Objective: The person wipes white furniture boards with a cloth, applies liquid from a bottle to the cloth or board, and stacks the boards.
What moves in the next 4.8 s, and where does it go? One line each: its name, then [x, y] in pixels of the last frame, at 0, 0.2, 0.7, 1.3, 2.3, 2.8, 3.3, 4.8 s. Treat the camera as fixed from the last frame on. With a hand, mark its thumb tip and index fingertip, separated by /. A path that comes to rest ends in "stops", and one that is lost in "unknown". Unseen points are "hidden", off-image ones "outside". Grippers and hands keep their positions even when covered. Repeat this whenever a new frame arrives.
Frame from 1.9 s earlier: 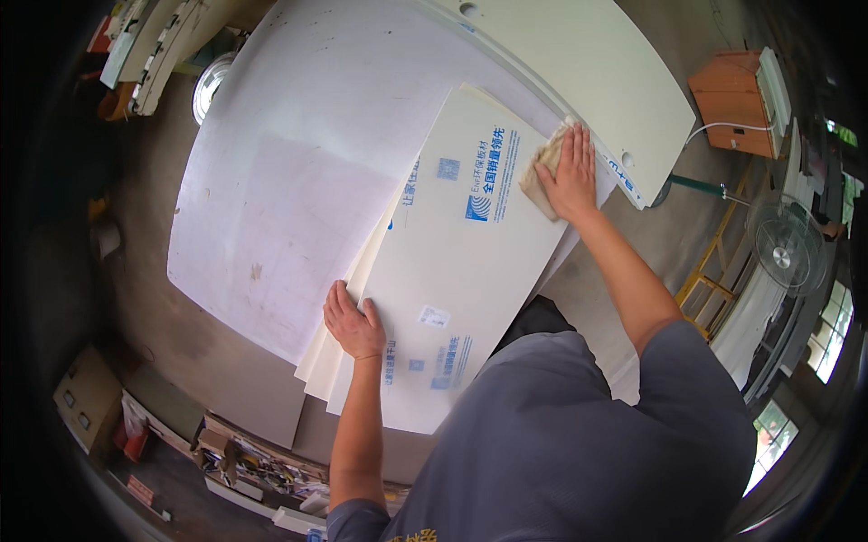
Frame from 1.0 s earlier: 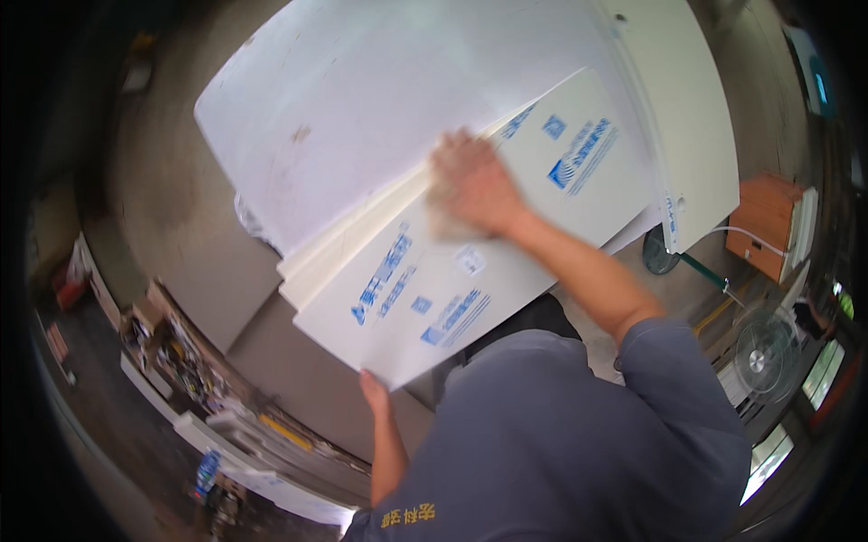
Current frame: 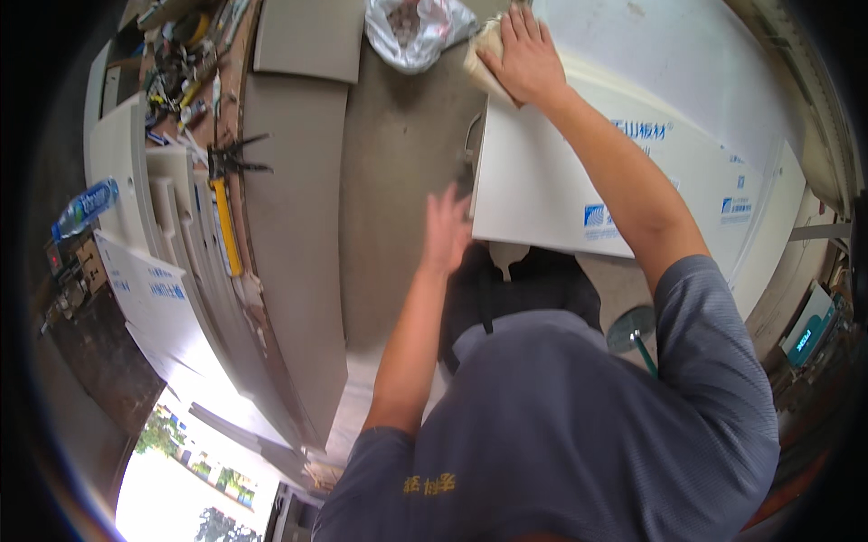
beige wiping cloth: [494, 60] [461, 203] [608, 239] [709, 255] [653, 143] [660, 108] [649, 84] [545, 126]
white board with lengthwise blue logo: [624, 183] [627, 178] [635, 190] [626, 176] [673, 17] stops
white board with hinge holes and printed back: [597, 84] [597, 84] [597, 84] [597, 84] [597, 84] [624, 165] [619, 158] [640, 153]
left hand: [431, 195]/[463, 187] [422, 201]/[458, 188] [434, 195]/[445, 183] [411, 159]/[399, 164] [460, 113]/[442, 101] [494, 188]/[486, 190] [495, 183]/[508, 187] [380, 131]/[364, 121]
right hand: [483, 66]/[500, 22] [459, 205]/[451, 149] [588, 262]/[610, 225] [723, 245]/[723, 251] [639, 176]/[653, 143] [629, 110]/[658, 95] [614, 83]/[631, 65] [544, 160]/[540, 125]

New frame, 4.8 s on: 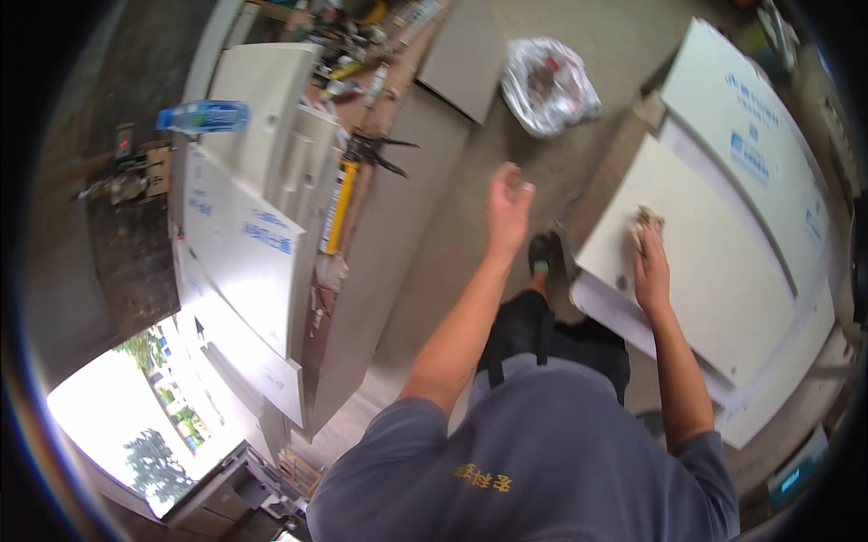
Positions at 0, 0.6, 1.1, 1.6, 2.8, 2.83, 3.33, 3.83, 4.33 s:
beige wiping cloth: [646, 228] [579, 193] [649, 171] [769, 256] [772, 288] [771, 283] [660, 146] [627, 151] [592, 255]
blue plastic bottle: [206, 117] [198, 122] [573, 214] [731, 263] [755, 120] stops
left hand: [526, 186]/[512, 171] [217, 108]/[195, 139] [575, 224]/[562, 166] [709, 266]/[738, 220] [737, 139]/[732, 93] [732, 138]/[726, 89] [544, 248]/[553, 256] [548, 242]/[568, 254] [542, 233]/[569, 252]
right hand: [636, 255]/[642, 225] [603, 213]/[584, 178] [653, 238]/[659, 170] [762, 291]/[804, 256] [758, 282]/[776, 282] [755, 278]/[774, 278] [638, 166]/[666, 140] [601, 185]/[626, 146] [580, 291]/[595, 248]

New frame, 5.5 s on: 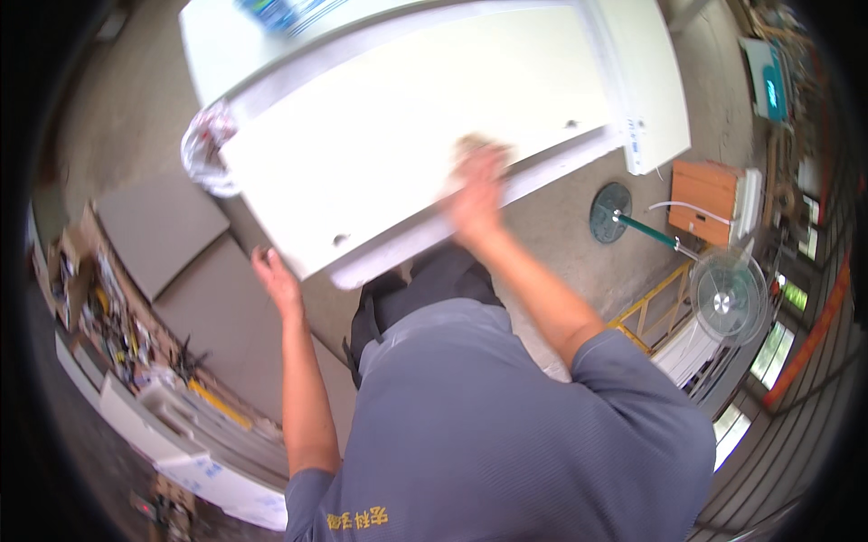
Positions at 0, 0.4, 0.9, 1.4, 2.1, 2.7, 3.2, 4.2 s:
beige wiping cloth: [479, 160] [593, 91] [590, 113] [569, 23] [422, 81] [282, 156] [294, 259] [412, 113]
white board with hinge holes and printed back: [414, 129] [414, 129] [414, 129] [414, 129] [414, 129] [414, 129] [414, 129] [387, 108]
left hand: [272, 248]/[260, 244] [381, 120]/[366, 85] [393, 111]/[368, 78] [391, 115]/[369, 78] [377, 129]/[353, 94] [297, 286]/[321, 259] [289, 285]/[311, 256] [284, 195]/[287, 195]
right hand: [453, 190]/[482, 152] [547, 96]/[583, 90] [563, 114]/[597, 113] [548, 32]/[582, 31] [429, 110]/[432, 69] [304, 212]/[278, 179] [330, 284]/[297, 266] [421, 146]/[406, 122]

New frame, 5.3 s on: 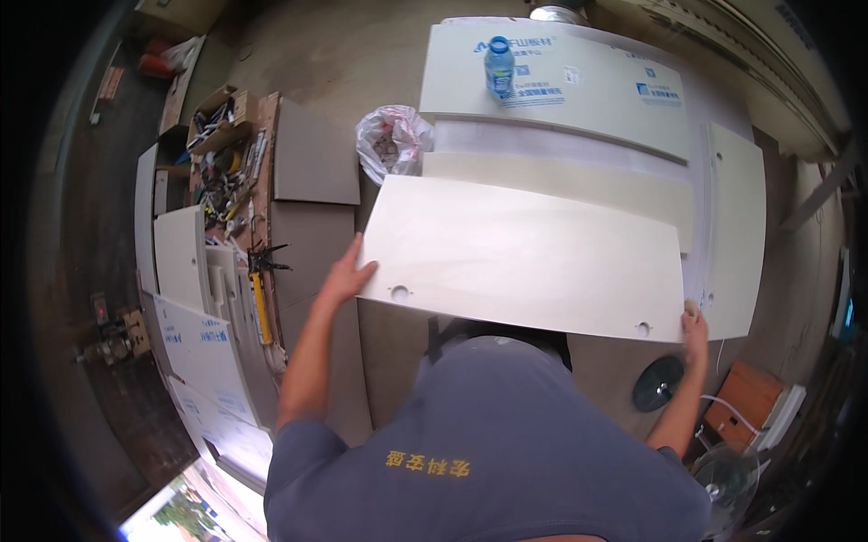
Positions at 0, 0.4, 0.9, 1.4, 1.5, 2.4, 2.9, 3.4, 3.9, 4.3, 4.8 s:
beige wiping cloth: [692, 310] [703, 246] [686, 196] [639, 160] [686, 177] [685, 259] [678, 187] [404, 135] [417, 180] [400, 223] [685, 265]
white board with hinge holes and printed back: [529, 257] [539, 188] [539, 217] [549, 216] [551, 215] [548, 214] [537, 214] [549, 205] [551, 204] [549, 208] [547, 219]
left hand: [372, 259]/[356, 235] [323, 153]/[342, 139] [392, 184]/[390, 189] [394, 188]/[385, 194] [392, 188]/[378, 196] [389, 179]/[377, 187] [388, 237]/[385, 235] [401, 262]/[411, 258] [378, 256]/[411, 253] [385, 250]/[410, 252] [398, 247]/[401, 249]
right hand: [685, 309]/[684, 304] [717, 235]/[708, 233] [684, 194]/[688, 190] [611, 170]/[629, 155] [665, 168]/[689, 167] [641, 246]/[674, 246] [647, 183]/[673, 177] [396, 166]/[402, 135] [407, 229]/[404, 196] [409, 259]/[407, 226] [666, 260]/[687, 257]

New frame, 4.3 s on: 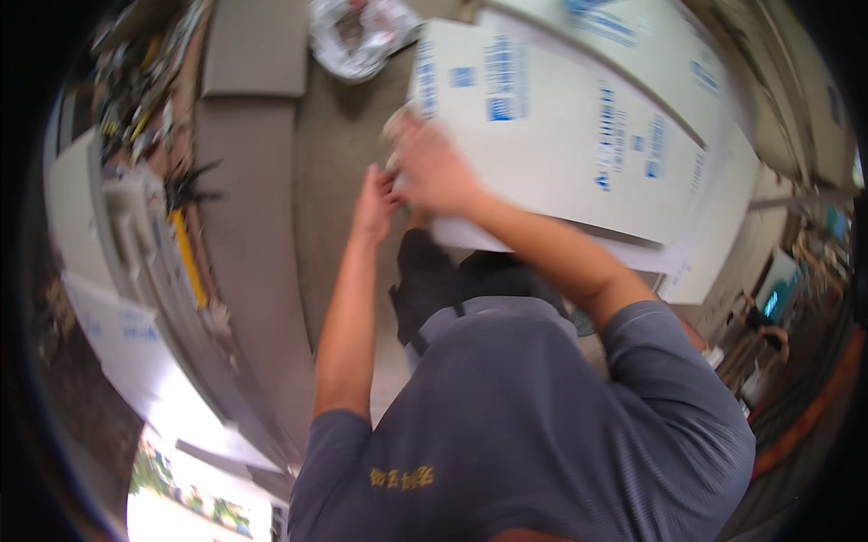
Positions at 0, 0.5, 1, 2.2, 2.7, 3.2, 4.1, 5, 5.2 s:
beige wiping cloth: [404, 133] [675, 231] hidden [343, 443] [263, 437] [241, 410] [249, 408] [242, 388] [278, 389]
white board with hinge holes and printed back: [570, 142] [578, 149] [553, 183] [187, 380] [186, 394] [192, 415] [191, 410] [173, 394] [160, 405]
left hand: [370, 166]/[401, 169] [389, 163]/[387, 164] [409, 237]/[403, 222] [228, 462]/[215, 446] [221, 453]/[214, 452] [291, 454]/[258, 460] [284, 456]/[258, 461] [271, 455]/[262, 457] [285, 416]/[280, 414]
right hand: [413, 184]/[415, 139] [660, 222]/[676, 223] [684, 171]/[678, 161] [313, 451]/[297, 425] [243, 444]/[244, 429] [244, 425]/[225, 403] [243, 417]/[229, 403] [236, 411]/[235, 397] [279, 395]/[278, 383]

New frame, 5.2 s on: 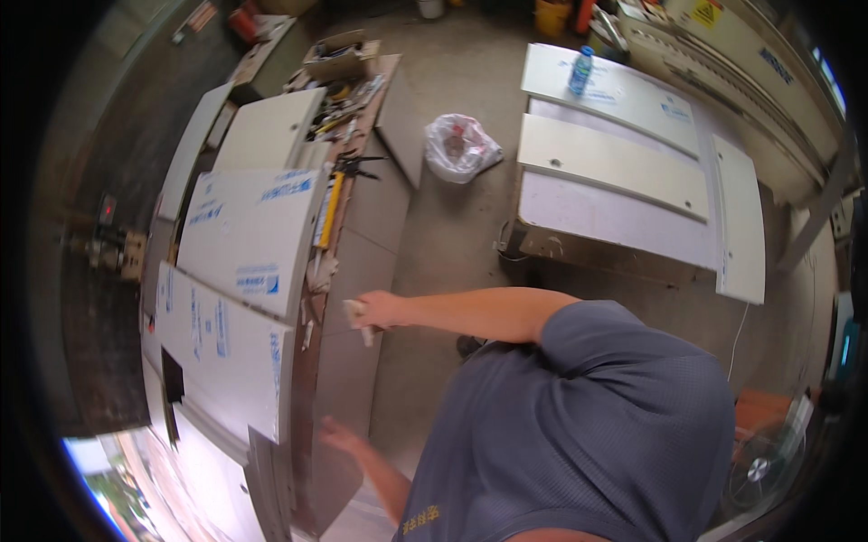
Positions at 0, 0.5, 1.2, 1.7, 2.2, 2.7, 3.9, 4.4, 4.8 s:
beige wiping cloth: [359, 320] [674, 175] [526, 120] [519, 141] [568, 143] [547, 175] [666, 159] [701, 173] [705, 208]
left hand: [331, 412]/[324, 416] [496, 192]/[485, 186] [507, 169]/[519, 178] [499, 164]/[522, 181] [498, 153]/[522, 174] [504, 148]/[521, 173] [580, 154]/[579, 134] [571, 155]/[571, 133] [571, 154]/[570, 132]
right hand: [359, 324]/[362, 317] [661, 180]/[670, 172] [509, 146]/[521, 126] [512, 155]/[519, 134] [538, 170]/[551, 151] [530, 198]/[538, 178] [647, 164]/[664, 158] [676, 168]/[695, 170] [687, 200]/[705, 204]

